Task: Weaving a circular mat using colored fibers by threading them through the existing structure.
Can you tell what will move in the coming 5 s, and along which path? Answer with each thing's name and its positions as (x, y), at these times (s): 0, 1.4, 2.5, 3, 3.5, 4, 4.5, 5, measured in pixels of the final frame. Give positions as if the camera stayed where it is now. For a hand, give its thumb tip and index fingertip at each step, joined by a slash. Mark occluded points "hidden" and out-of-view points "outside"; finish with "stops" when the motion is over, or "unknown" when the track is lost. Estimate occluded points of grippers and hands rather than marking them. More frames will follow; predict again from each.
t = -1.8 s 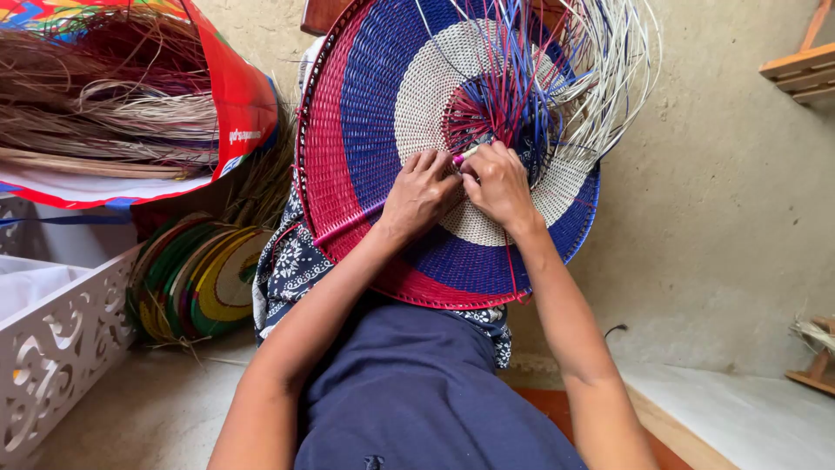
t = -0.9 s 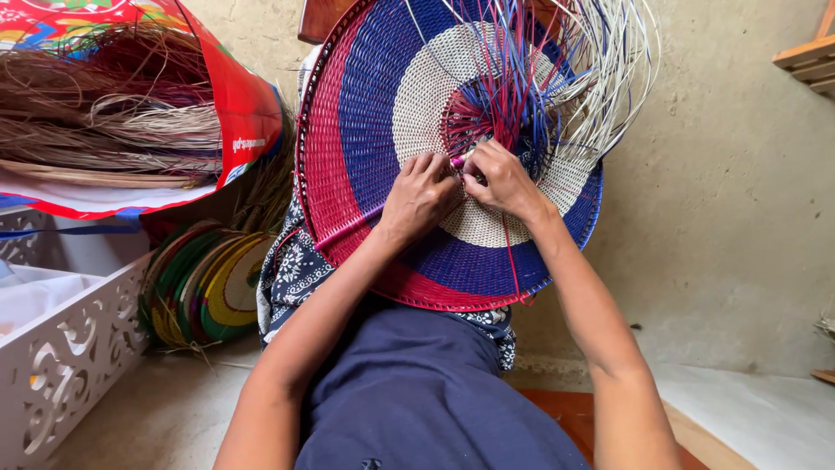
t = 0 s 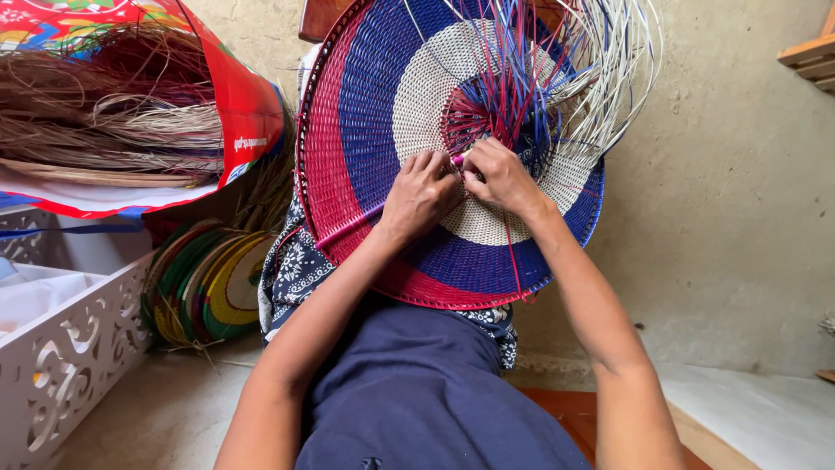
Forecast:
long red fiber strand: (511, 255) (509, 248) (509, 251) (508, 249) (453, 206) (443, 219) (436, 223) (379, 256)
left hand: (456, 183)/(453, 182) (453, 186)/(459, 176) (455, 188)/(460, 179) (455, 185)/(458, 177) (452, 148)/(449, 150) (431, 122)/(431, 130) (451, 155)/(441, 154) (450, 171)/(447, 168)
right hand: (462, 172)/(471, 170) (473, 159)/(476, 160) (473, 172)/(470, 169) (469, 169)/(468, 170) (546, 133)/(530, 106) (477, 167)/(471, 162) stops

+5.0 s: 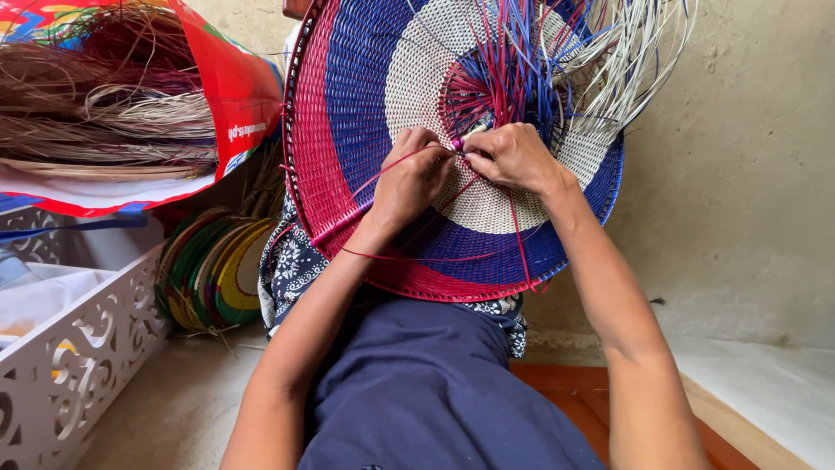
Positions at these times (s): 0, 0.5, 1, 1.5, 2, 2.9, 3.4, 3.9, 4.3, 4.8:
long red fiber strand: (378, 256) (359, 263) (357, 269) (357, 268) (353, 274) (353, 275) (354, 274) (354, 275) (352, 273) (354, 263)
left hand: (450, 164)/(446, 161) (455, 155)/(448, 153) (449, 159)/(443, 156) (448, 160)/(443, 157) (447, 160)/(441, 158) (446, 159)/(440, 156) (444, 158)/(438, 155) (444, 158)/(438, 155) (442, 157)/(436, 155) (443, 151)/(439, 144)

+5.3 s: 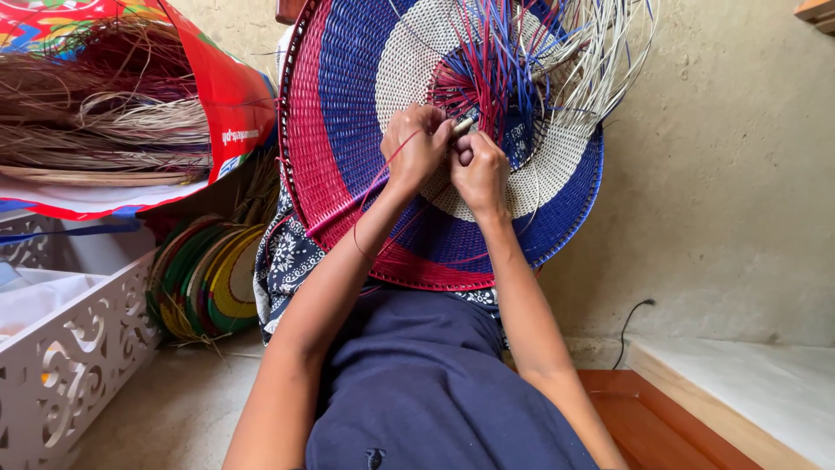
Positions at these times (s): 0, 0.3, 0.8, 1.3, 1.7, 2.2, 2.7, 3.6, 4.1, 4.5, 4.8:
long red fiber strand: (357, 243) (351, 248) (347, 248) (351, 252) (381, 209) (409, 220) (432, 240) (336, 258) (340, 253) (339, 266) (359, 272)
left hand: (451, 127)/(442, 128) (450, 136)/(442, 134) (445, 139)/(434, 137) (447, 146)/(442, 140) (460, 138)/(454, 134) (337, 37)/(348, 67) (427, 173)/(424, 165) (439, 152)/(438, 150) (446, 152)/(440, 151) (442, 160)/(441, 157) (447, 163)/(444, 160)

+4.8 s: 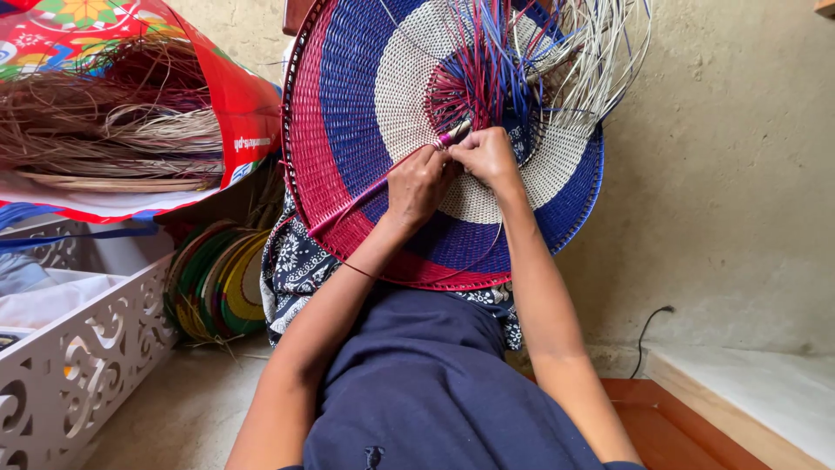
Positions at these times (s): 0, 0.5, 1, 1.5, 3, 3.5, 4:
long red fiber strand: (365, 273) (345, 270) (379, 223) (382, 223) (389, 256) (384, 254) (357, 211)
left hand: (449, 164)/(446, 162) (446, 170)/(444, 166) (449, 146)/(440, 148) (459, 153)/(450, 154) (461, 202)/(457, 198) (454, 201)/(447, 196) (453, 150)/(461, 128)
right hand: (448, 151)/(455, 155) (458, 154)/(458, 153) (459, 157)/(461, 157) (474, 149)/(468, 142) (459, 163)/(459, 173) (501, 193)/(492, 197) (440, 170)/(449, 158)

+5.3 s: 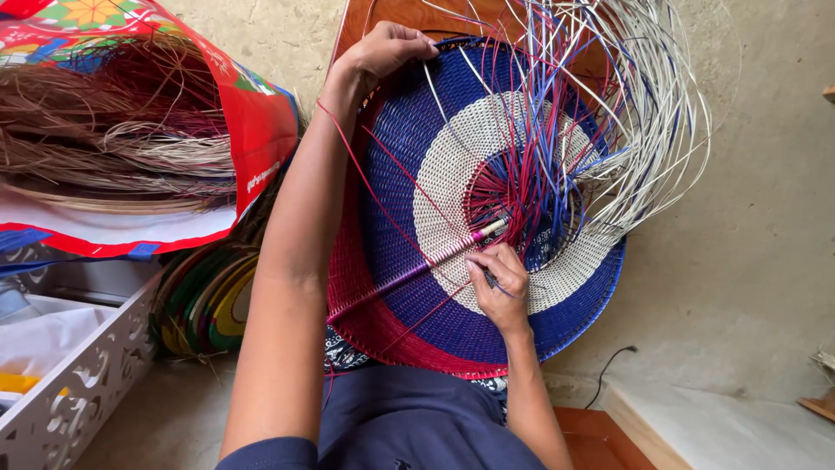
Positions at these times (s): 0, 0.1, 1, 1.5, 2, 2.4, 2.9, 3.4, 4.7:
round red, blue and cream woven mat: (472, 209) (470, 211) (468, 223) (468, 227) (470, 221) (470, 226) (466, 236) (458, 232) (474, 247)
long red fiber strand: (385, 213) (384, 216) (418, 351) (450, 345) (433, 309) (437, 304) (574, 264) (492, 261) (491, 269)
left hand: (431, 51)/(437, 54) (427, 54)/(439, 45) (456, 264)/(451, 263) (494, 328)/(490, 324) (553, 135)/(542, 137) (532, 225)/(543, 187) (493, 259)/(492, 256) (491, 264)/(491, 261) (479, 288)/(480, 290)
right hand: (468, 265)/(468, 256) (473, 267)/(470, 257) (484, 259)/(485, 259) (477, 258)/(478, 256) (488, 251)/(484, 240) (509, 241)/(502, 240) (672, 292)/(673, 276) (501, 262)/(497, 257) (515, 266)/(508, 263)

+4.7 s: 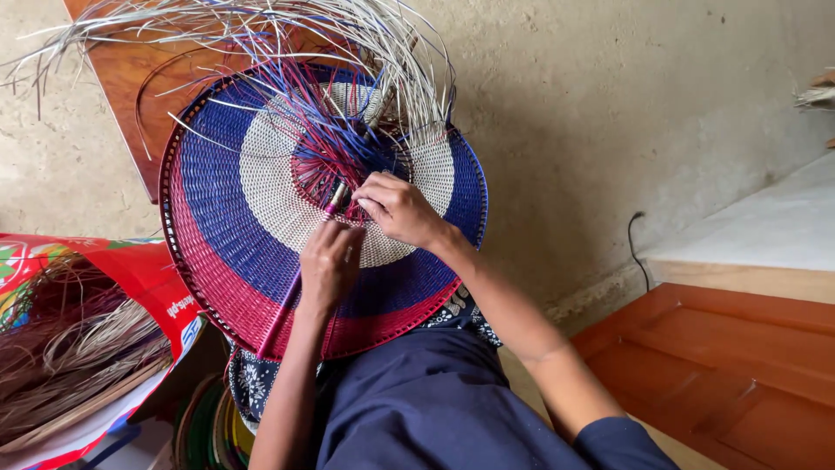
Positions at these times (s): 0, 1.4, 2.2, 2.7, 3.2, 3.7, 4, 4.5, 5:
round red, blue and cream woven mat: (324, 209) (334, 194) (331, 193) (331, 193) (329, 193) stops
long red fiber strand: (352, 215) (366, 238) (369, 238) (366, 235) (363, 221) (363, 217) stops
left hand: (362, 236)/(364, 237) (336, 243)/(337, 239) (338, 241)/(339, 239) (345, 234)/(349, 218) stops
right hand: (362, 199)/(357, 200) (358, 217)/(352, 207) (358, 206)/(355, 204) (362, 208)/(358, 206) (359, 212)/(355, 208) stops

